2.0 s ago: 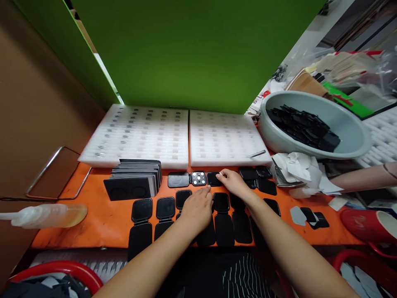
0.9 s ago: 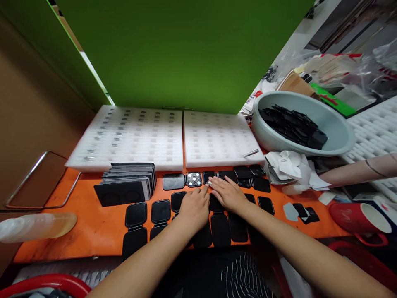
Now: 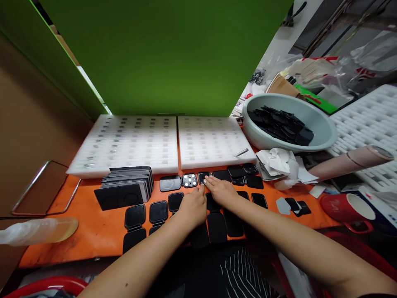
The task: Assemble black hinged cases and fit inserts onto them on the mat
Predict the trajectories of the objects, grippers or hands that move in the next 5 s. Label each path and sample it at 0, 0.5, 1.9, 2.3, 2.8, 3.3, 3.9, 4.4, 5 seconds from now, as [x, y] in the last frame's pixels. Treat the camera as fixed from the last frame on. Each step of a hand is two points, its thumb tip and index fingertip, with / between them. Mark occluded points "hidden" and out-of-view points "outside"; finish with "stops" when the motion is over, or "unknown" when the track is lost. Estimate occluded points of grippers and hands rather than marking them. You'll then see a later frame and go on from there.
black square insert: hidden [195, 202] [183, 179] [182, 177] [187, 180] [199, 174] [201, 184] stops
black hinged case: [244, 198] [244, 198] [244, 198] [244, 198] [244, 198] [244, 198] [244, 198] [244, 198] [269, 218]
left hand: [205, 204]/[205, 199] [192, 197]/[196, 201] [180, 188]/[183, 182] [177, 192]/[185, 181] [185, 185]/[188, 181] [203, 184]/[201, 172] [209, 192]/[210, 179] [212, 232]/[217, 213] [236, 237]/[244, 220]
right hand: [212, 187]/[202, 181] [198, 206]/[203, 206] [189, 178]/[196, 181] [189, 196]/[186, 187] [212, 185]/[202, 179] [209, 188]/[201, 181] [237, 197]/[230, 192] [259, 209]/[251, 200] [276, 205]/[269, 198]

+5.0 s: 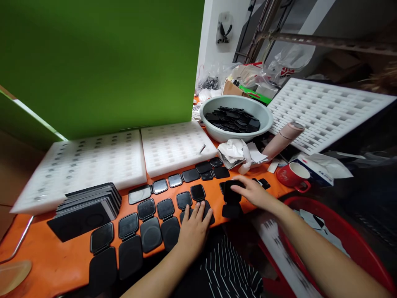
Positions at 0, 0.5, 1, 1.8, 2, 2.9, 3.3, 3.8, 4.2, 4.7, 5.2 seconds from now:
black hinged case: [200, 199] [198, 201] [204, 209] [200, 200] [200, 200] [200, 200] [200, 200] [200, 200] [198, 200] [199, 201] [200, 206]
black hinged case: [232, 200] [216, 203] stops
black hinged case: [229, 194] [231, 197] [249, 192] [226, 193] stops
left hand: [209, 227]/[214, 210] [194, 196]/[194, 188] [199, 194]/[200, 187] [209, 219]/[212, 206] [209, 218]/[212, 206] [192, 237]/[194, 214] [173, 250]/[172, 222] [184, 230]/[186, 210] [204, 221]/[205, 209] [215, 231]/[219, 212] [208, 234]/[216, 213]
right hand: [232, 187]/[228, 183] [231, 191]/[227, 185] [253, 184]/[246, 178] [255, 188]/[265, 178] [259, 185]/[260, 179] [205, 218]/[201, 200] [200, 237]/[186, 233] [177, 199]/[176, 195] [219, 191]/[215, 193] [223, 207]/[213, 200] [223, 206]/[213, 200]

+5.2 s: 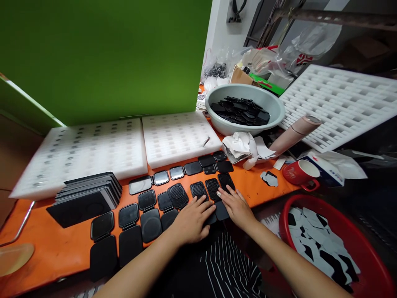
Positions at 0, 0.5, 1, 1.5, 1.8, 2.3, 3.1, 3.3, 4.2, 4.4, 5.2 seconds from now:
black hinged case: [167, 211] [167, 211] [167, 211] [167, 211] [167, 211] [167, 211] [167, 211] [167, 211] [152, 218] [164, 207] [164, 201]
black hinged case: [180, 202] [183, 198] [180, 207] [180, 207] [180, 207] [180, 207] [180, 207] [180, 203] [189, 205] [192, 205] [188, 208]
black hinged case: [186, 170] [186, 170] [186, 170] [180, 175] [179, 187] [244, 192] [240, 180] [244, 190] stops
left hand: [208, 228]/[217, 207] [211, 226]/[212, 201] [215, 232]/[211, 202] [162, 232]/[165, 215] [159, 203]/[168, 196] [225, 224]/[229, 207] [199, 228]/[203, 209] [177, 241]/[178, 217] [146, 225]/[148, 209] [155, 198]/[153, 185] [196, 218]/[196, 196]
right hand: [224, 201]/[215, 194] [226, 203]/[223, 191] [220, 199]/[216, 187] [185, 176]/[173, 165] [182, 190]/[175, 186] [245, 182]/[239, 181] [237, 186]/[233, 177] [186, 227]/[179, 203] [192, 213]/[184, 201] [205, 203]/[198, 197] [204, 203]/[195, 195]

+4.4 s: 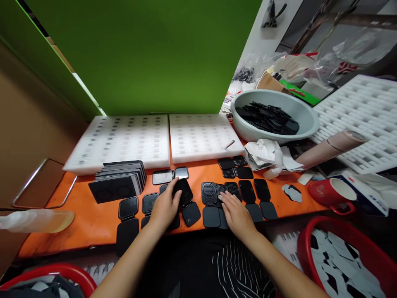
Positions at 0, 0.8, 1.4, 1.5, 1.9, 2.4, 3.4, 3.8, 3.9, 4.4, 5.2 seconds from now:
black hinged case: [186, 201] [188, 196] [188, 196] [188, 196] [188, 196] [188, 196] [179, 222] [190, 234] [193, 237] [192, 245] [192, 265]
left hand: [178, 191]/[176, 178] [214, 218]/[216, 196] [178, 213]/[182, 208] [182, 215]/[185, 210] [185, 218]/[187, 211] [178, 220]/[182, 216] [169, 217]/[184, 218] [189, 237]/[193, 223] [192, 238]/[194, 228] [184, 250]/[186, 246] [183, 273]/[185, 269]
right hand: [224, 205]/[217, 198] [223, 205]/[214, 196] [223, 206]/[213, 197] [223, 206]/[213, 197] [222, 205]/[214, 197] [214, 210]/[208, 200] [204, 229]/[194, 233] [205, 204]/[196, 208] [200, 203]/[193, 221] [195, 229]/[196, 239] [199, 260]/[200, 263]

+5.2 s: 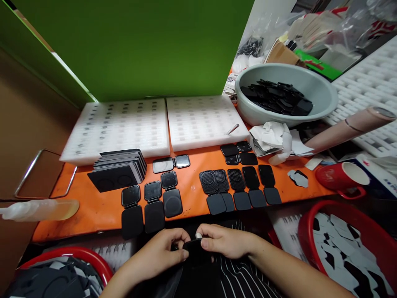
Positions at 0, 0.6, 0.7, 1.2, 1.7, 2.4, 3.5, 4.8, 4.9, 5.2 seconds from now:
black hinged case: [195, 249] [183, 225] [184, 214] [191, 196] [192, 194] [188, 185] stops
black hinged case: [212, 193] [212, 193] [212, 193] [212, 193] [212, 193] [212, 193] [195, 174] [190, 191] [190, 192] [190, 196]
black hinged case: [225, 191] [225, 191] [225, 191] [225, 191] [225, 191] [225, 191] [245, 165] [219, 189] stops
left hand: [186, 256]/[188, 252] [182, 222]/[181, 219] [185, 210]/[182, 197] [191, 194]/[184, 178] [190, 204]/[191, 191] [202, 210]/[206, 197] [186, 167]/[185, 164] [195, 177]/[189, 173] [194, 178]/[189, 174] [189, 173]/[189, 178]
right hand: [201, 246]/[202, 247] [210, 230]/[215, 234] [212, 224]/[215, 232] [243, 192]/[241, 197] [246, 130]/[243, 133] [222, 219]/[215, 199] [244, 170]/[241, 162] [219, 168]/[215, 169] [218, 168]/[215, 169] [221, 165]/[218, 170]

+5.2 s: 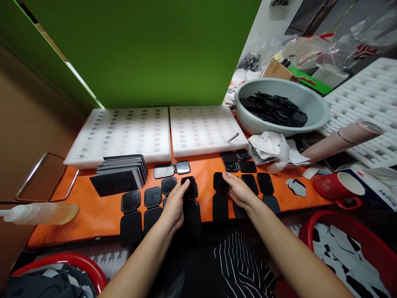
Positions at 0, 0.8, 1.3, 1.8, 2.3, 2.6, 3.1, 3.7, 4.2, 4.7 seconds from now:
black hinged case: [191, 202] [183, 216] [186, 206] [206, 195] [215, 198] [214, 199] [213, 201] [211, 201] [210, 199] [207, 193]
black hinged case: [220, 195] [243, 207] [238, 201] [242, 191] [255, 208] [254, 207] [254, 212] [239, 195] [232, 199] [227, 195]
left hand: [190, 179]/[190, 184] [193, 197]/[209, 183] [190, 183]/[196, 184] [205, 181]/[202, 171] [213, 189]/[204, 175] [211, 188]/[202, 174] [212, 190]/[203, 176] [210, 191]/[204, 179] [208, 193]/[201, 176] [204, 189]/[200, 171]
right hand: [221, 172]/[218, 176] [232, 174]/[209, 175] [225, 177]/[217, 179] [245, 173]/[240, 176] [251, 172]/[230, 172] [251, 174]/[232, 170] [243, 174]/[237, 186] [249, 175]/[231, 180] [233, 192]/[229, 186] [229, 189]/[227, 180]

